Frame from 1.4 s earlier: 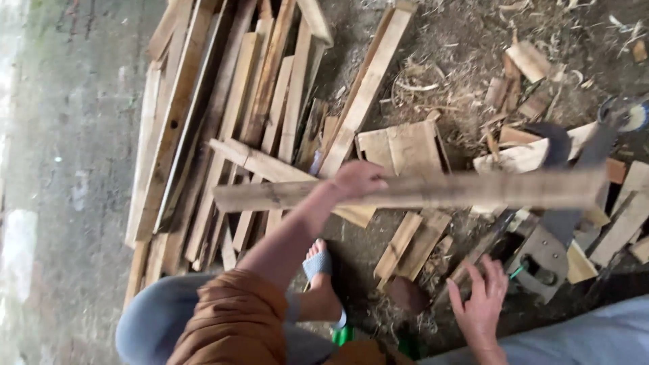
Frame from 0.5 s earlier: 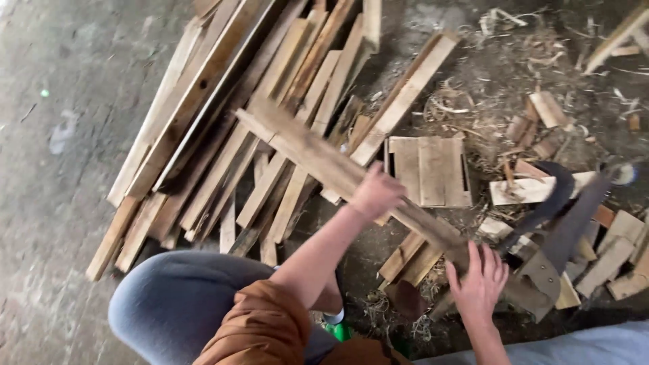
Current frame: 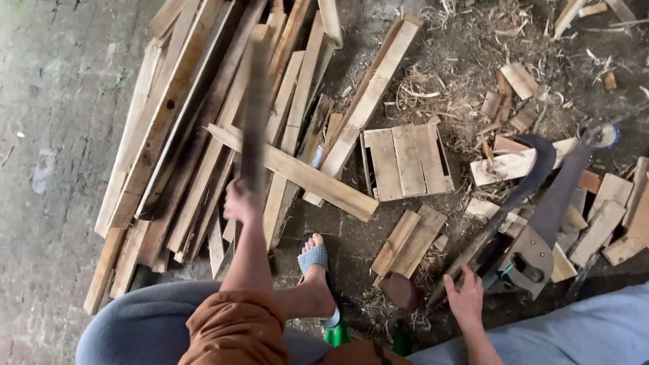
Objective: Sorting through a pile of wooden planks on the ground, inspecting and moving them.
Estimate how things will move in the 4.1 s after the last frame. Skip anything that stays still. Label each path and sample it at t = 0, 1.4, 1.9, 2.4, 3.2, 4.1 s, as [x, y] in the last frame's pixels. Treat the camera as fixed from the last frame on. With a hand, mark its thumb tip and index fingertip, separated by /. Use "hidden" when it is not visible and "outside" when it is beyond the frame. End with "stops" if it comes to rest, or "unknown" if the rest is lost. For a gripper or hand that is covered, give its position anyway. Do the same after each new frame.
cracked brown plank: [253, 137] [233, 174] stops
pale plank with pointed end: [294, 170] [296, 176] [281, 177] [306, 160] [378, 160] [384, 147]
long-handled curved billhook: [497, 218] [497, 221] [495, 221] [506, 229] [511, 204] [482, 207]
left hand: [242, 188]/[241, 183] [324, 199]/[327, 200] [312, 190]/[322, 186] [316, 202]/[329, 190] [336, 156]/[329, 173] [394, 158]/[393, 132]
right hand: [446, 276]/[460, 266] [447, 274]/[467, 278] [444, 272]/[462, 274] [459, 272]/[462, 274] [460, 275]/[468, 267] [454, 258]/[465, 252]

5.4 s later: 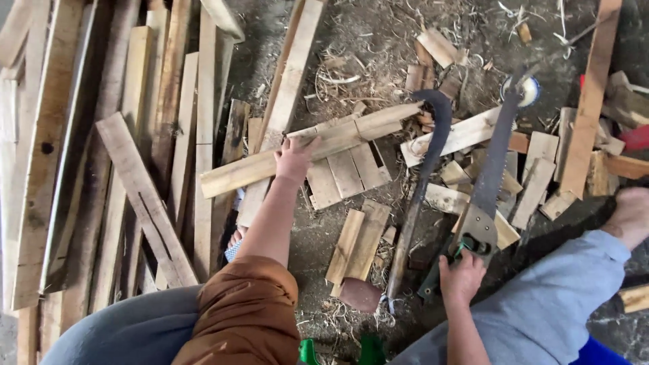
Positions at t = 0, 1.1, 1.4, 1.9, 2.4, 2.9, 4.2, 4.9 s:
hand saw: [487, 188] [527, 156] [399, 166] [387, 172] [374, 150] [373, 147] [381, 167] [376, 161]
left hand: [303, 164]/[321, 137] [331, 149]/[316, 122] stops
right hand: [445, 257]/[465, 251] [492, 247]/[519, 249] [413, 224]/[414, 221] [404, 230]/[414, 243] [383, 206]/[390, 204] [379, 195]/[387, 194] [392, 234]/[404, 226] [386, 210]/[389, 213]

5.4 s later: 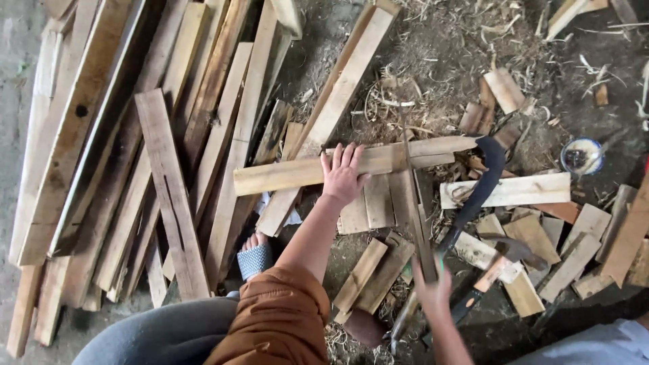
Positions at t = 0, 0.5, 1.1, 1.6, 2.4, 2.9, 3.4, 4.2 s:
hand saw: [414, 198] [414, 206] [424, 181] [426, 199] [424, 199] [421, 213] [426, 229] [423, 181]
left hand: [369, 172]/[360, 144] [369, 176]/[360, 145] [373, 180]/[369, 147] [380, 176]/[376, 146] [379, 174]/[372, 145] [379, 167]/[367, 141] [383, 168]/[368, 140] [387, 174]/[377, 142]
right hand: [413, 260]/[415, 258] [408, 263]/[413, 269] [418, 239]/[431, 239] [420, 256]/[421, 257] [419, 262]/[419, 264] [418, 276]/[419, 280] [423, 289]/[425, 296] [415, 248]/[421, 246]

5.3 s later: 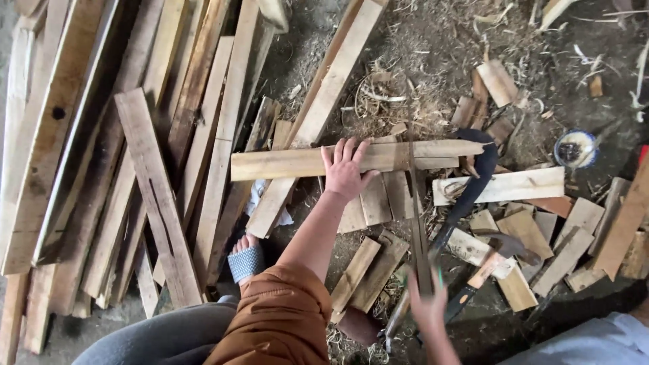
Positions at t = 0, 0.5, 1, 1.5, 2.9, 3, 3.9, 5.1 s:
hand saw: [417, 208] [418, 225] [417, 239] [419, 238] [417, 215] [414, 184] [414, 188] [420, 230]
right hand: [407, 271]/[410, 268] [412, 290]/[413, 288] [411, 301]/[413, 299] [412, 299]/[415, 297] [411, 284]/[415, 282] [405, 247]/[409, 245] [404, 248]/[407, 248] [411, 294]/[413, 292]

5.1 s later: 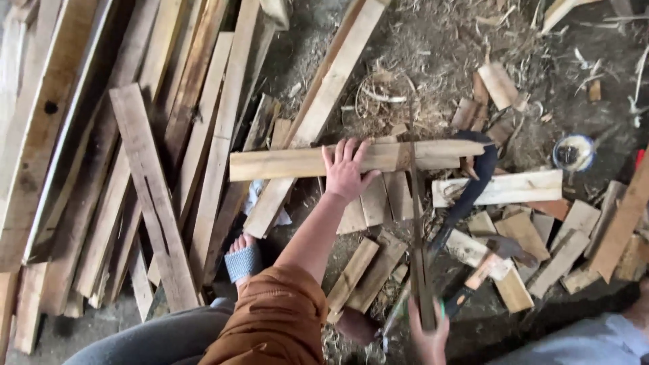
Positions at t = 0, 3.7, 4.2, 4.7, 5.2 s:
pale plank with pointed end: [356, 159] [376, 272] stops
hand saw: [419, 228] [398, 242] [396, 308] [409, 350] [409, 350]
left hand: [379, 167]/[365, 136] outside outside/[609, 300] [507, 110]/[517, 56] [393, 176]/[406, 154]
right hand: [410, 293]/[412, 291] [380, 306]/[393, 292] [382, 357]/[386, 330] unknown

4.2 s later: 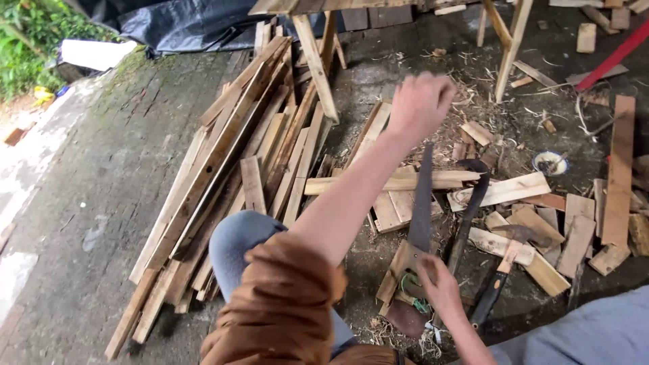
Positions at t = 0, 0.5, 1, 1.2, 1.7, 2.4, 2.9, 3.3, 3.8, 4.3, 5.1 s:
hand saw: [420, 228] [424, 225] [424, 225] [423, 223] [423, 225] [448, 200] [444, 200] [447, 204] [448, 212] [450, 214] [436, 187]
left hand: [449, 89]/[447, 98] [383, 43]/[388, 42] [396, 133]/[402, 124] [377, 181]/[376, 171] [398, 191]/[396, 172] [400, 173]/[391, 169] [402, 172]/[397, 165] stops
right hand: [418, 271]/[419, 259] [294, 236]/[274, 203] [340, 290]/[331, 275] [400, 296]/[406, 279] [413, 306]/[413, 287] [460, 249]/[459, 254] [463, 244]/[464, 251] [462, 251]/[462, 261] [461, 255]/[469, 259] [465, 262]/[472, 268] [452, 236]/[455, 245]

